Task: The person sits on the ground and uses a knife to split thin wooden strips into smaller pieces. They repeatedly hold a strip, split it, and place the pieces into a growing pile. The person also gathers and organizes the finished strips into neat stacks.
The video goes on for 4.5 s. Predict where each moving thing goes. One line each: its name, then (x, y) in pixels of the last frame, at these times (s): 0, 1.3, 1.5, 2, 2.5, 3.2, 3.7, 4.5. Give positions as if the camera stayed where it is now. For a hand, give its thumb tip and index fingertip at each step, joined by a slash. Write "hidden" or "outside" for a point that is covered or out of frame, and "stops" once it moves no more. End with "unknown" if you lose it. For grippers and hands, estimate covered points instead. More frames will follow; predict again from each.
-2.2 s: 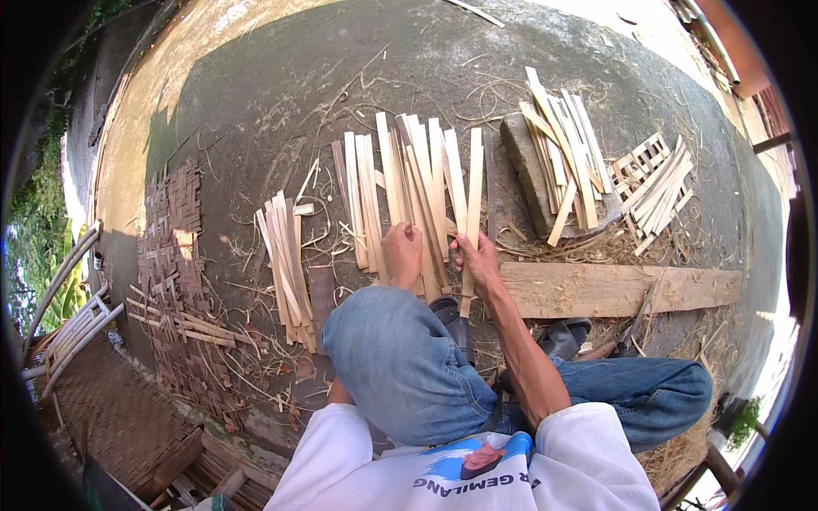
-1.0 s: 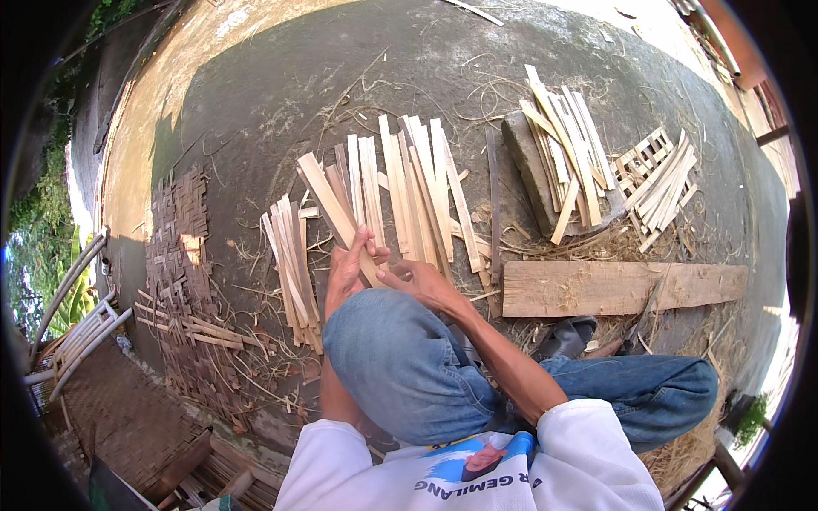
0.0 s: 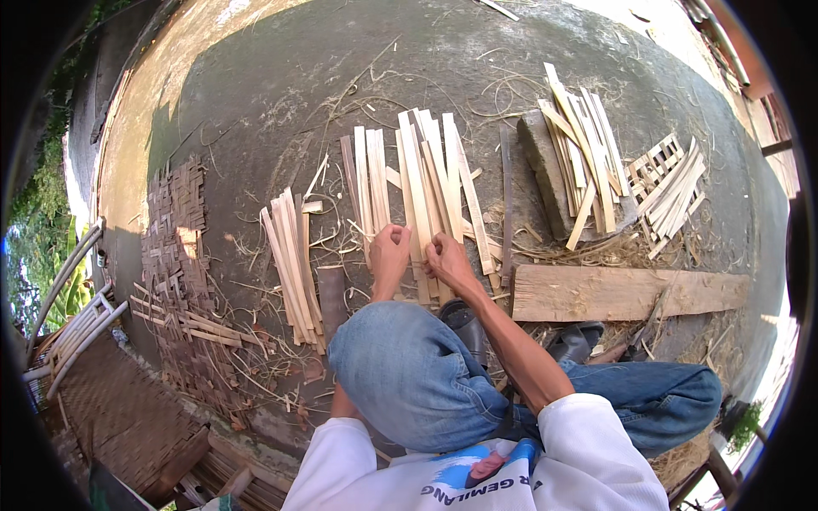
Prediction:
bunch of pale bamboo strips: (419, 204) (467, 203) (456, 207) (450, 207) (464, 208) (449, 185) (409, 213) (293, 248)
left hand: (408, 229)/(401, 232) (433, 233)/(415, 230) (436, 238)/(422, 235) (432, 224)/(424, 225) (383, 226)/(373, 226) (429, 213)/(421, 203) (422, 216)/(429, 216) (307, 249)/(286, 245)
right hand: (426, 245)/(430, 250) (456, 248)/(456, 245) (456, 247)/(458, 250) (455, 249)/(452, 245) (468, 245)/(464, 244) (452, 214)/(450, 205) (427, 256)/(434, 227) (435, 250)/(445, 244)

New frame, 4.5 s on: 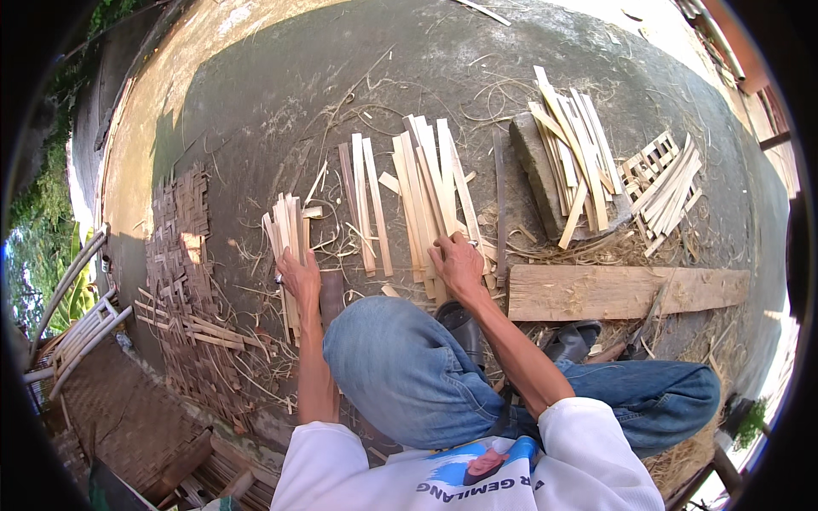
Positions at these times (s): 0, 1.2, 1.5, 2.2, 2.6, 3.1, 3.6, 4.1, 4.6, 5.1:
bunch of pale bamboo strips: (435, 202) (426, 204) (425, 206) (469, 202) (475, 187) (477, 164) (390, 185) (318, 220) (287, 254) hidden
bunch of pale and brown bamboo strips: hidden hidden hidden hidden hidden hidden hidden hidden (441, 208) (462, 212)
left hand: (308, 254)/(287, 250) (408, 216)/(405, 213) (417, 221)/(416, 219) (370, 232)/(357, 226) (366, 209)/(367, 208) (420, 206)/(416, 196) (397, 206)/(413, 198) (342, 229)/(345, 225) (318, 238)/(292, 232) (368, 229)/(350, 225)
right hand: (431, 253)/(442, 247) (433, 240)/(432, 248) (436, 243)/(432, 250) (465, 244)/(461, 251) (465, 236)/(463, 236) (467, 218)/(464, 219) (429, 240)/(441, 219) (444, 257)/(445, 252) (432, 265)/(445, 251) (444, 267)/(457, 244)

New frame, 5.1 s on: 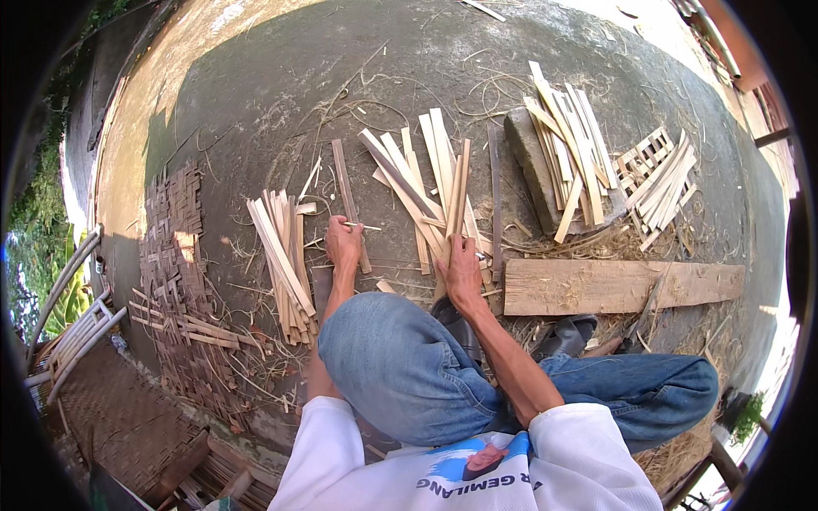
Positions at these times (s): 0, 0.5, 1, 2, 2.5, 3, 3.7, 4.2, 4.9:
bunch of pale and brown bamboo strips: (456, 207) (448, 199) (424, 217) (469, 194) (465, 176) (473, 193) (467, 195) (415, 202) (274, 246)
left hand: (361, 226)/(344, 222) (409, 210)/(405, 217) (430, 211)/(431, 211) (409, 188)/(399, 190) (380, 180)/(379, 176) (409, 193)/(416, 193) (391, 192)/(396, 188) (432, 204)/(434, 200) (279, 250)/(260, 250)
right hand: (439, 262)/(451, 240) (437, 255)/(454, 229) (432, 248)/(436, 246) (472, 242)/(470, 245) (458, 227)/(462, 228) (457, 236)/(462, 234) (455, 237)/(459, 234) (428, 255)/(432, 261) (458, 239)/(469, 229)

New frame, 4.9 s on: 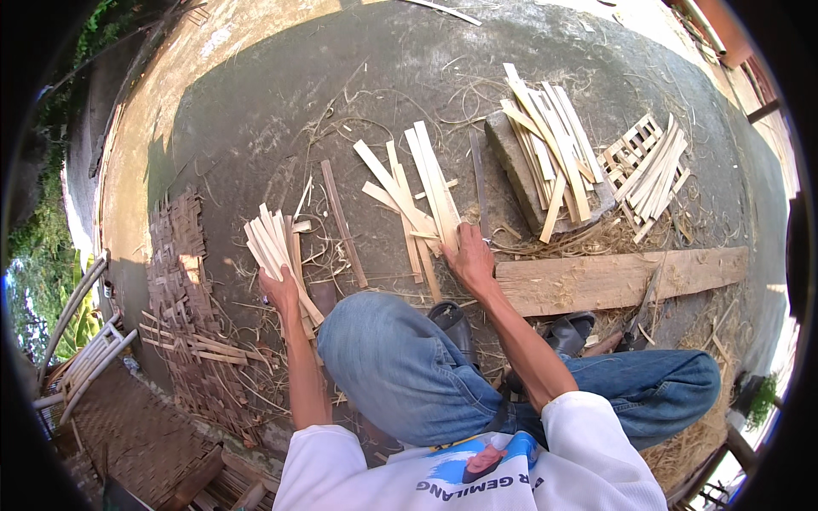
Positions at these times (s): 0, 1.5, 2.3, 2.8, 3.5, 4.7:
bunch of pale and brown bamboo strips: (437, 194) (453, 187) (467, 207) (453, 209) (448, 212) (431, 225)
left hand: (280, 265)/(262, 266) (415, 207)/(409, 205) (435, 258)/(421, 263) (411, 233)/(407, 235) (411, 241)/(400, 241) (426, 242)/(428, 236)
right hand: (451, 245)/(462, 235) (455, 239)/(454, 236) (479, 248)/(481, 241) (462, 249)/(465, 243) (457, 254)/(461, 246) (448, 264)/(452, 257)

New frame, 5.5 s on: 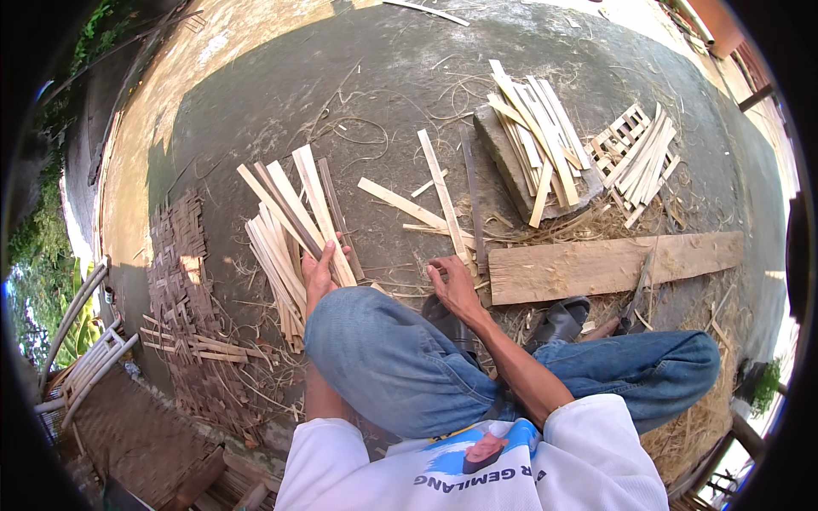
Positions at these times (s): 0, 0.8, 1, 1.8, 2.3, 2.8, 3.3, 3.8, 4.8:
bunch of pale and brown bamboo strips: (308, 224) (281, 261) hidden hidden hidden hidden hidden hidden hidden
bamboo strip with dark brown back: (339, 221) (340, 219) (333, 220) (379, 225) (340, 227) (373, 204) (406, 214) (428, 214) hidden
pale bamboo strip: (444, 199) (425, 194) (443, 171) (387, 228) (346, 225) (375, 204) (412, 217) (439, 222) hidden
wide pale bamboo strip: (409, 207) (409, 207) (409, 207) (409, 207) (402, 176) (432, 159) (417, 210) (451, 218) hidden
left hand: (334, 242)/(325, 234) (361, 251)/(345, 254) (349, 253)/(339, 254) (387, 250)/(386, 249) (355, 247)/(368, 243) (380, 230)/(394, 226) (415, 252)/(422, 257) (338, 248)/(340, 242) (284, 260)/(260, 262)
right hand: (430, 270)/(431, 265) (467, 247)/(466, 236) (465, 244)/(460, 242) (420, 263)/(422, 247) (440, 210)/(441, 207) (429, 201)/(430, 209) (413, 233)/(413, 232) (437, 232)/(432, 235) (454, 243)/(450, 249)

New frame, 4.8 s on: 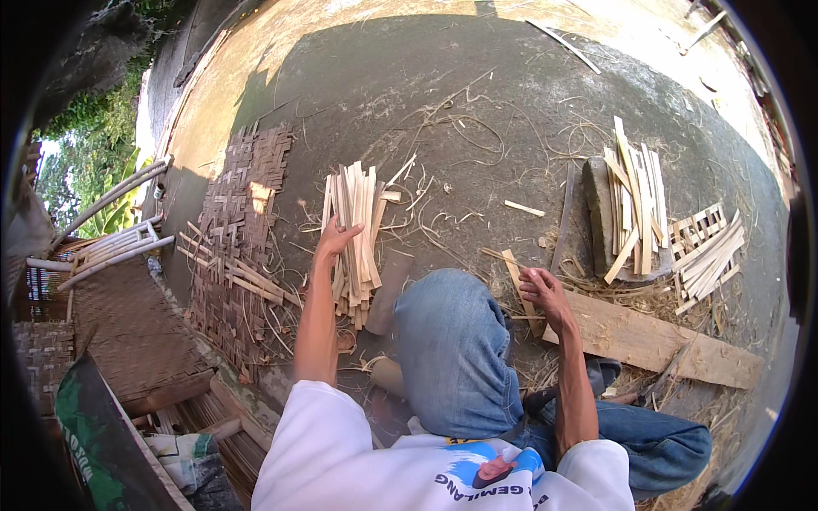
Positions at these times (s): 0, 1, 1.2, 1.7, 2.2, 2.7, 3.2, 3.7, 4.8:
narrow bamboo strip: (326, 217) (326, 217) (326, 217) (324, 234) (357, 225) hidden hidden hidden hidden
thin pale bamboo strip: hidden hidden hidden hidden hidden hidden hidden (553, 207) (569, 252)
left hand: (362, 226)/(334, 219) (373, 271)/(343, 249) (369, 262)/(342, 249) (329, 265)/(319, 259) (360, 269)/(332, 252) (359, 254)/(325, 237) (566, 157)/(552, 130) (574, 226)/(579, 195) (578, 237)/(585, 216)
right hand: (531, 269)/(522, 274) (527, 280)/(523, 284) (528, 279)/(524, 283) (527, 279)/(523, 283) (523, 279)/(519, 281) (537, 265)/(533, 266) (563, 277)/(561, 274) (529, 263)/(538, 257) (590, 452)/(595, 450)

